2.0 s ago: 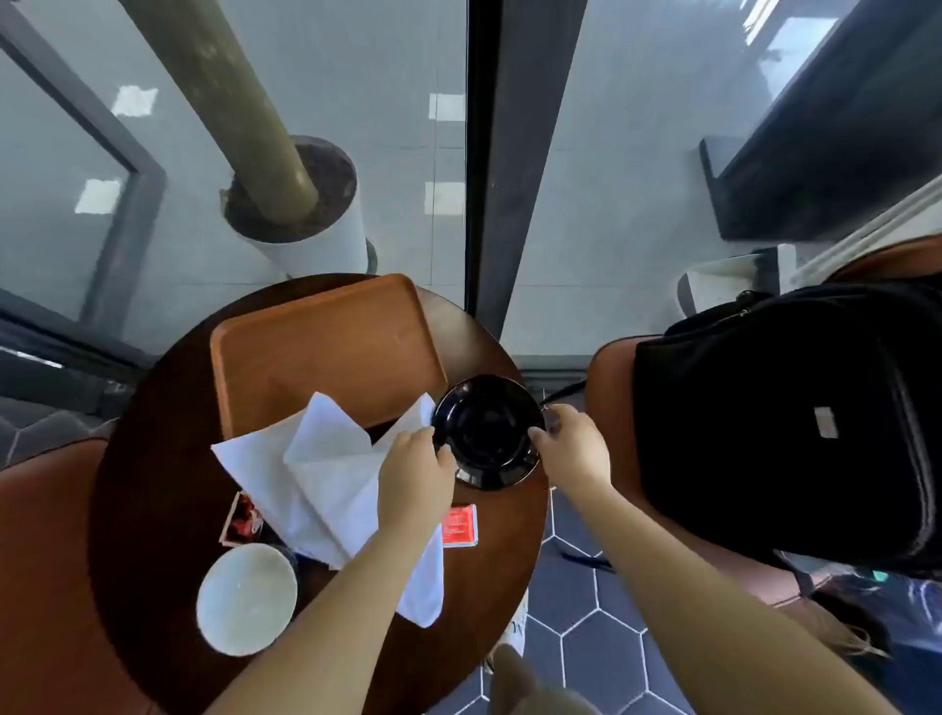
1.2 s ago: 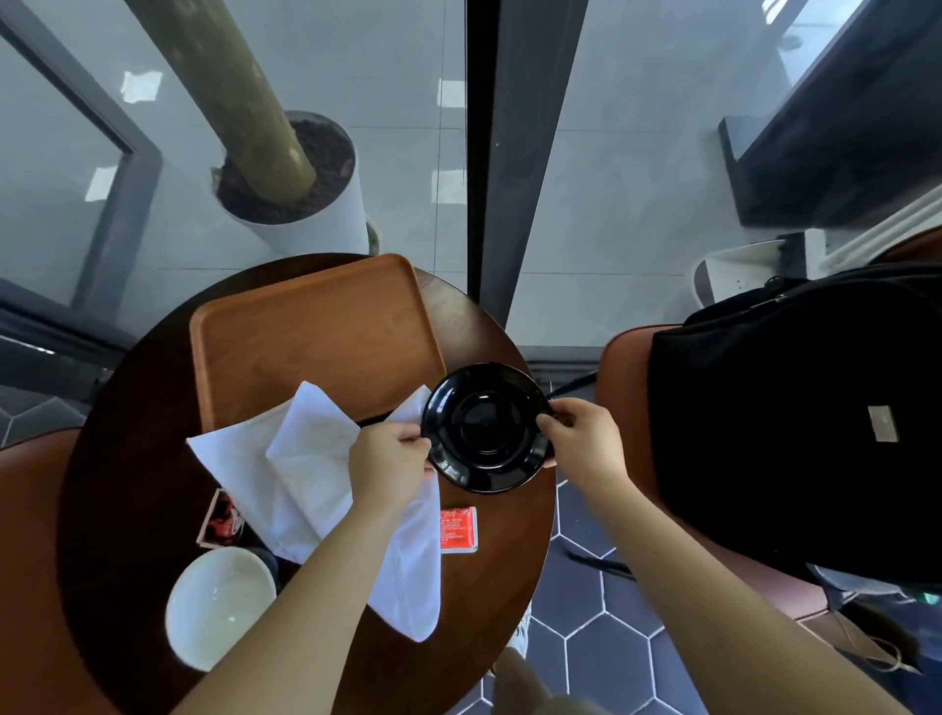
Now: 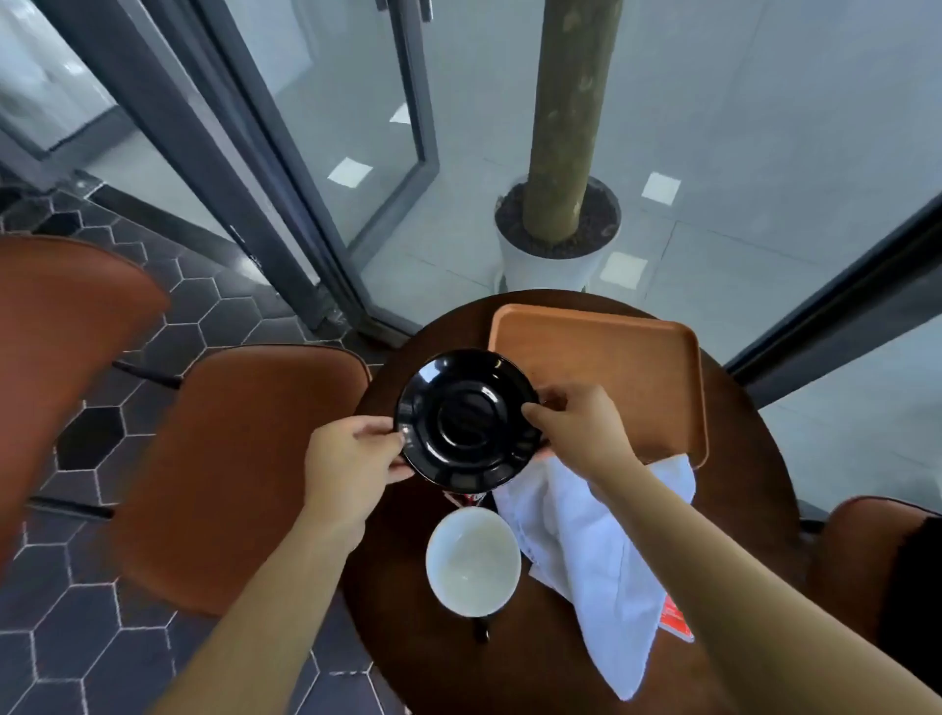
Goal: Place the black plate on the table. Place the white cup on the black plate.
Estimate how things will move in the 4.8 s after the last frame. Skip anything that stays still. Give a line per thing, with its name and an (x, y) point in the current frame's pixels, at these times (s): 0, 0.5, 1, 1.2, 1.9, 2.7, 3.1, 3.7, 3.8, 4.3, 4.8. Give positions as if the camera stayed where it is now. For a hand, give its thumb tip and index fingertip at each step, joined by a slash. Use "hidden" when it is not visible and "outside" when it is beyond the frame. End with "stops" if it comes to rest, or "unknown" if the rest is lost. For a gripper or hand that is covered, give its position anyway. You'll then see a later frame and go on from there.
black saucer plate: (468, 420) (397, 416) (405, 419) stops
cup with white interior: (474, 562) (474, 562) (474, 562) (474, 562) (474, 562) (474, 562) (474, 562) (474, 562) (472, 562) (464, 548) (430, 447)
left hand: (402, 435)/(401, 419) (346, 447)/(348, 438) (360, 452)/(364, 444) (366, 453)/(368, 446) (370, 452)/(365, 433) (365, 464)/(348, 438) (398, 527)/(396, 506) (503, 625)/(482, 635) (493, 620)/(482, 632) (463, 612)/(469, 618) (422, 505)/(426, 510)
right hand: (530, 411)/(524, 419) (452, 392)/(451, 389) (460, 389)/(452, 386) (459, 387)/(454, 382) (458, 386)/(449, 382) (473, 376)/(462, 362) (496, 445)/(493, 438) (530, 524)/(521, 514) (527, 528)/(520, 515) (508, 531)/(496, 511) (478, 440)/(466, 426)

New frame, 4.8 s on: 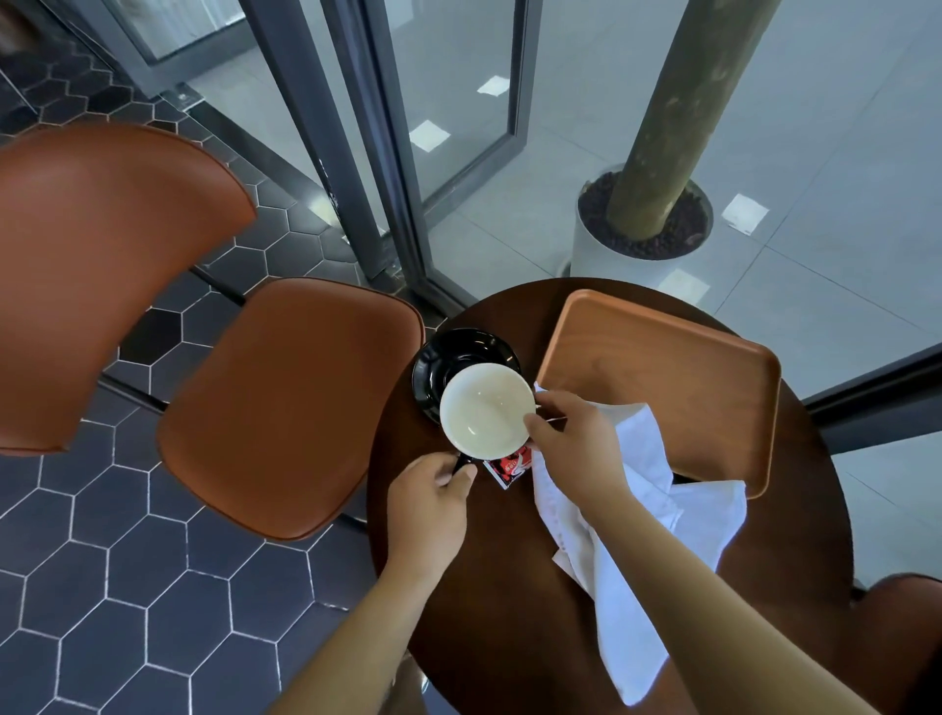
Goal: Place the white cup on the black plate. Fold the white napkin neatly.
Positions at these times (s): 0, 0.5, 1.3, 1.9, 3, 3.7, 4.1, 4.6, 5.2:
black saucer plate: (459, 363) (459, 363) (459, 363) (463, 384) (459, 409) (466, 413) stops
cup with white interior: (487, 411) (473, 368) (467, 367) (466, 371) (461, 395) stops
white cloth napkin: (643, 509) (643, 509) (643, 509) (643, 509) (643, 509) (643, 509) (643, 509) (642, 520) (671, 458)
left hand: (467, 466)/(469, 472) (449, 411)/(452, 422) (450, 411)/(446, 420) (412, 421)/(438, 400) (412, 443)/(406, 401) (519, 452)/(506, 393) (595, 479)/(580, 428) (549, 466)/(556, 463) (542, 377)/(539, 352)
right hand: (535, 416)/(525, 400) (514, 375)/(509, 364) (506, 365)/(504, 352) (531, 377)/(520, 390) (519, 413)/(517, 416) (583, 441)/(585, 406) (653, 484)/(661, 456) (696, 505)/(687, 503) (825, 426)/(820, 410)

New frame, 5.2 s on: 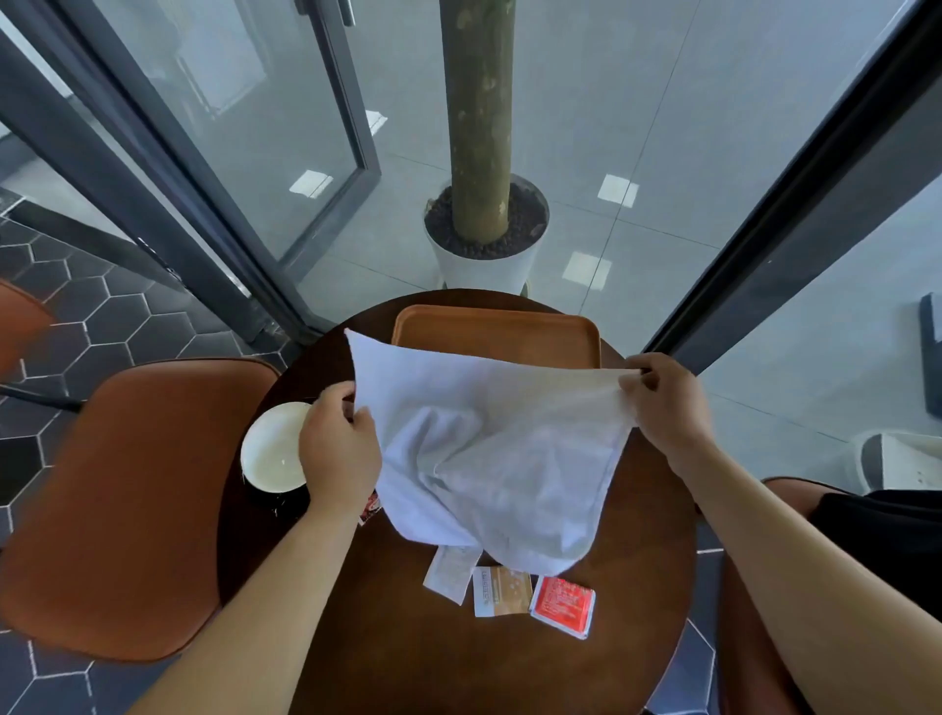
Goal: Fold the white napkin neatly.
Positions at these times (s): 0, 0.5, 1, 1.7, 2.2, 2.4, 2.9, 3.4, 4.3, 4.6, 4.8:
white cloth napkin: (489, 450) (477, 451) (510, 454) (527, 515) (519, 514) (519, 529) (528, 549) (524, 539) (499, 486) stops
left hand: (357, 406)/(351, 382) (410, 523)/(378, 495) (403, 462)/(412, 467) (387, 553)/(367, 529) (378, 581)/(388, 579) (360, 567)/(363, 558) (400, 583)/(385, 550) (410, 395)/(414, 381) (409, 392)/(411, 367) (438, 541)/(437, 504) (453, 567)/(444, 515)
right hand: (626, 377)/(622, 363) (563, 506)/(566, 552) (687, 423)/(690, 429) (673, 492)/(703, 476) (635, 566)/(632, 554) (669, 573)/(665, 555) (676, 529)/(681, 514) (670, 415)/(657, 411) (615, 416)/(609, 393) (577, 497)/(578, 467) (569, 512)/(581, 472)

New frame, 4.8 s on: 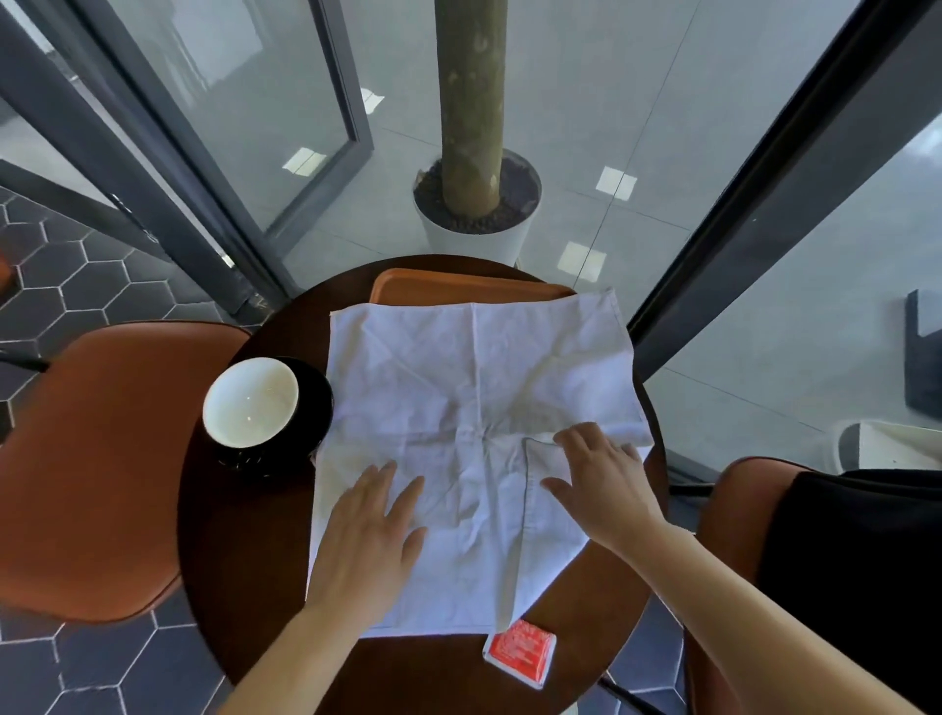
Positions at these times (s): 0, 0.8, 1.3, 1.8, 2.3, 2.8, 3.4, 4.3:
white cloth napkin: (474, 447) (484, 455) (486, 458) (485, 454) (483, 447) (484, 506) (494, 455) (505, 509)
left hand: (420, 529)/(414, 478) (324, 582)/(297, 557) (306, 599)/(314, 589) (315, 629)/(330, 614) (297, 562)/(305, 539) (316, 593)/(312, 583) (318, 443)/(330, 465) (301, 540)/(311, 542)
right hand: (541, 478)/(555, 440) (671, 542)/(653, 537) (653, 541)/(658, 538) (661, 514)/(671, 519) (699, 517)/(709, 517) (735, 522)/(739, 532) (722, 431)/(722, 427) (726, 482)/(724, 473)

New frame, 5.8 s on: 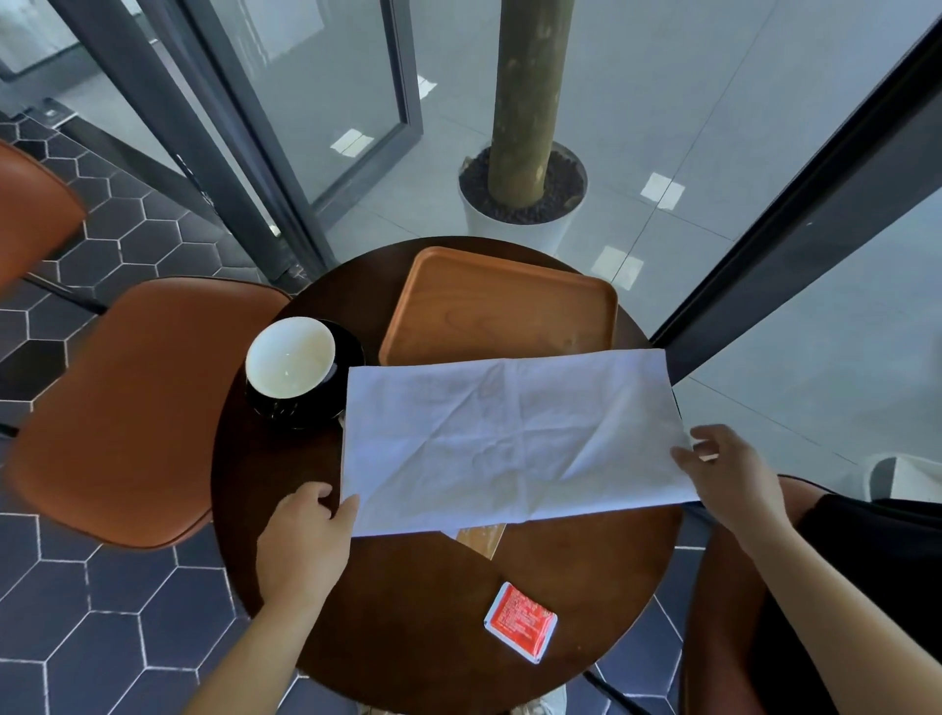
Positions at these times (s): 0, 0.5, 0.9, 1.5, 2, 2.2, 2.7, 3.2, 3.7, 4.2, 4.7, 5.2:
white cloth napkin: (512, 439) (516, 443) (502, 467) (496, 473) (525, 477) (552, 490) (575, 453) (592, 466) (590, 467) (592, 457) (587, 468) (590, 469)
left hand: (348, 490)/(325, 484) (348, 494)/(341, 500) (322, 520)/(317, 519) (314, 505)/(319, 503) (424, 498)/(424, 478) (496, 509)/(495, 483) (665, 525)/(667, 498) (697, 530)/(710, 520) (701, 546)/(689, 513) (629, 541)/(595, 471) (534, 540)/(513, 505) (530, 534)/(513, 496)
right hand: (674, 446)/(690, 435) (686, 464)/(697, 463) (671, 494)/(688, 481) (631, 514)/(626, 492) (536, 447)/(525, 440) (486, 367)/(490, 393) (617, 385)/(615, 398) (652, 397)/(658, 418) (655, 406)/(658, 415) (677, 469)/(687, 449) (675, 513)/(693, 512) (679, 517)/(699, 508)

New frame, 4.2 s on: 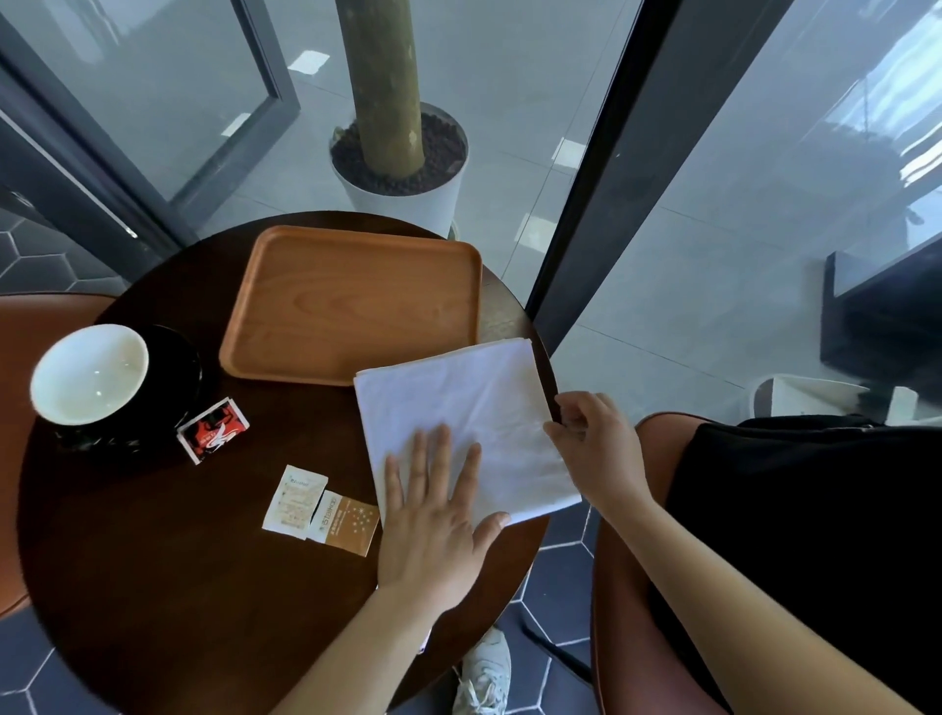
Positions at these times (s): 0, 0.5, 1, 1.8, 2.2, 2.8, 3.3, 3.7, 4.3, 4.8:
white cloth napkin: (462, 429) (459, 441) (459, 442) (388, 490) (353, 515) (344, 522) (358, 499) (368, 490) (357, 484) (368, 486)
left hand: (503, 507)/(468, 443) (407, 526)/(383, 494) (401, 521)/(381, 484) (277, 552)/(281, 529) (230, 613)/(255, 579) (232, 600)/(235, 584) (252, 491)/(254, 490) (265, 463)/(265, 470) (345, 493)/(332, 436) (347, 492)/(331, 437)
right hand: (550, 426)/(558, 404) (551, 469)/(568, 466) (552, 473)/(569, 461) (487, 523)/(482, 520) (475, 580)/(448, 540) (460, 542)/(453, 542) (456, 458)/(458, 439) (455, 436)/(462, 415) (365, 493)/(365, 442) (378, 488)/(408, 424)

